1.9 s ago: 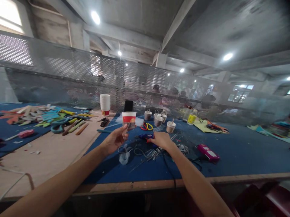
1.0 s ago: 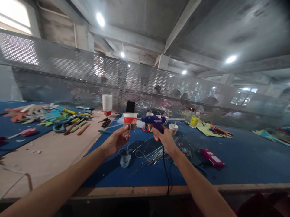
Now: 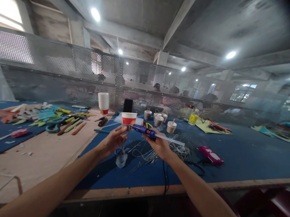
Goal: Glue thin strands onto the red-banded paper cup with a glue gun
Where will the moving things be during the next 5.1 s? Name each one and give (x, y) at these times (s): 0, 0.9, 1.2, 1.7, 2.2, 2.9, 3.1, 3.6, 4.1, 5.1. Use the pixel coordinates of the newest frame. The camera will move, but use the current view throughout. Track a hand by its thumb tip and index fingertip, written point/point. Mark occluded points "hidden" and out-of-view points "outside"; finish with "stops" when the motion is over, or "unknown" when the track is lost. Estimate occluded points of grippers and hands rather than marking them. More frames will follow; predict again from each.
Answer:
blue hot glue gun: (146, 131) (145, 131) (145, 132) (145, 132) (145, 131) (146, 131) (146, 131) (147, 131) (147, 131) (155, 122)
thin grey string: (123, 146) (123, 146) (123, 146) (124, 146) (124, 145) (124, 144) (124, 144) (124, 144) (124, 144) (124, 140)
left hand: (129, 129)/(129, 125) (129, 129)/(130, 126) (129, 129)/(130, 125) (129, 129)/(130, 125) (129, 128)/(129, 127) (128, 128)/(128, 126) (128, 128)/(127, 127) (126, 128)/(128, 126) (126, 127)/(127, 127) (124, 126)/(127, 125)
right hand: (144, 137)/(145, 134) (145, 137)/(147, 135) (145, 137)/(147, 135) (146, 137)/(147, 135) (147, 137)/(148, 135) (147, 136)/(148, 135) (147, 136)/(148, 135) (147, 136)/(149, 135) (148, 135)/(150, 135) (152, 127)/(154, 129)

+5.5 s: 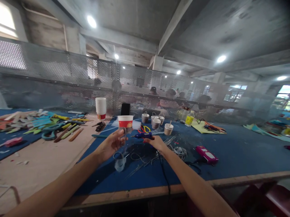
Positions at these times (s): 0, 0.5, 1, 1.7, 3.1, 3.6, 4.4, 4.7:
red-banded paper cup: (126, 124) (127, 125) (128, 126) (130, 126) (132, 127) (133, 127) (132, 128) (129, 125)
blue hot glue gun: (145, 136) (140, 140) stops
thin grey string: (125, 143) (127, 143) (135, 131) (138, 130) (139, 131) (137, 132) (136, 134) (133, 135)
left hand: (125, 132)/(125, 130) (128, 132)/(129, 129) (127, 132)/(131, 129) (128, 133)/(132, 129) (130, 134)/(132, 131) (131, 135)/(131, 132) (131, 136)/(132, 132) (128, 132)/(132, 133)
right hand: (144, 139)/(148, 143) (138, 137)/(139, 135) (136, 131)/(137, 134) (138, 130)/(139, 134) (137, 132)/(139, 134) (137, 132)/(138, 135) (135, 133)/(137, 136) (133, 134)/(134, 134)

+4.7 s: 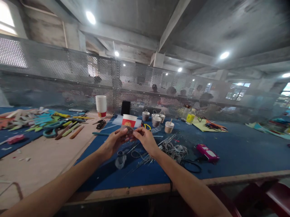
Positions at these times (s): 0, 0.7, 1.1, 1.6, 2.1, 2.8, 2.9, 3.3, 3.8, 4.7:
red-banded paper cup: (129, 123) (123, 120) (123, 119) (125, 120) (123, 119) (124, 120) (125, 120) (126, 121) stops
blue hot glue gun: (140, 138) (140, 138) (140, 138) (146, 137) (146, 127) (150, 123) (150, 123) (146, 130) (144, 132) (143, 132)
thin grey string: (133, 133) (127, 136) (129, 136) (124, 142) (122, 142) (123, 142) stops
left hand: (128, 130)/(132, 130) (123, 127)/(126, 127) (123, 126)/(123, 130) (125, 128)/(122, 131) (122, 126)/(121, 130) (123, 127)/(123, 130) (124, 127)/(123, 130) (125, 128)/(125, 130) stops
right hand: (133, 132)/(135, 132) (127, 143)/(127, 142) (132, 137)/(133, 139) (145, 142)/(152, 140) (149, 132)/(152, 136) (145, 130)/(145, 131) (145, 130)/(145, 131) (140, 136)/(143, 137) stops

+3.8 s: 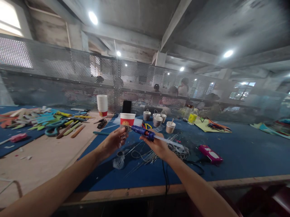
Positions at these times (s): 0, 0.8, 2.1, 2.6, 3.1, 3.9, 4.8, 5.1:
blue hot glue gun: (145, 132) (144, 132) (145, 132) (145, 132) (145, 131) (146, 131) (149, 128) (145, 136)
right hand: (141, 138)/(144, 137) (142, 138)/(145, 137) (143, 137)/(145, 136) (143, 136)/(146, 136) (144, 136)/(146, 137) (144, 135)/(147, 136) (147, 132)/(148, 136) (145, 140)/(150, 144)

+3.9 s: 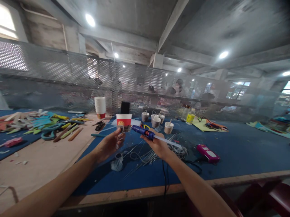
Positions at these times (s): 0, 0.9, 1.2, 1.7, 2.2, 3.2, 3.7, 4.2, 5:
red-banded paper cup: (124, 122) (122, 121) (123, 122) (124, 123) (126, 124) (128, 125) (130, 126) stops
blue hot glue gun: (144, 132) (147, 129) (144, 137) (142, 138) (139, 140) stops
thin grey string: (123, 145) (122, 144) (124, 144) (127, 137) (135, 131) (137, 130) stops
left hand: (122, 129)/(121, 133) (121, 129)/(120, 132) (122, 130)/(123, 130) (125, 132)/(126, 129) (126, 132)/(128, 129) (127, 133)/(130, 130) (128, 134)/(131, 130) stops
right hand: (142, 136)/(145, 137) (145, 133)/(147, 137) (143, 141)/(149, 145) (127, 137)/(130, 133) (136, 129)/(136, 133) (137, 130)/(139, 133) stops

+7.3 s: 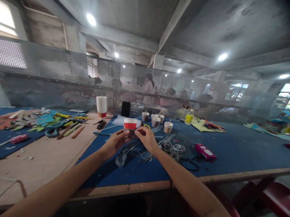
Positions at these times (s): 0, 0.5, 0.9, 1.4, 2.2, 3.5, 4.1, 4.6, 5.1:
red-banded paper cup: (130, 126) (125, 123) (126, 123) (125, 120) stops
blue hot glue gun: (141, 138) (141, 138) (144, 139) (153, 126) (140, 125) (138, 130) stops
thin grey string: (135, 132) (127, 140) (125, 142) (123, 140) (125, 138) stops
left hand: (130, 132)/(131, 130) (127, 129)/(125, 129) (127, 129)/(126, 129) (126, 126)/(124, 126) (126, 126)/(126, 124) stops
right hand: (136, 131)/(135, 133) (144, 134)/(146, 135) (145, 142)/(150, 143) (152, 127)/(153, 130) (139, 132)/(140, 135) (138, 135)/(140, 135) (139, 136)/(141, 135) (140, 136)/(142, 136) (141, 135)/(144, 136)

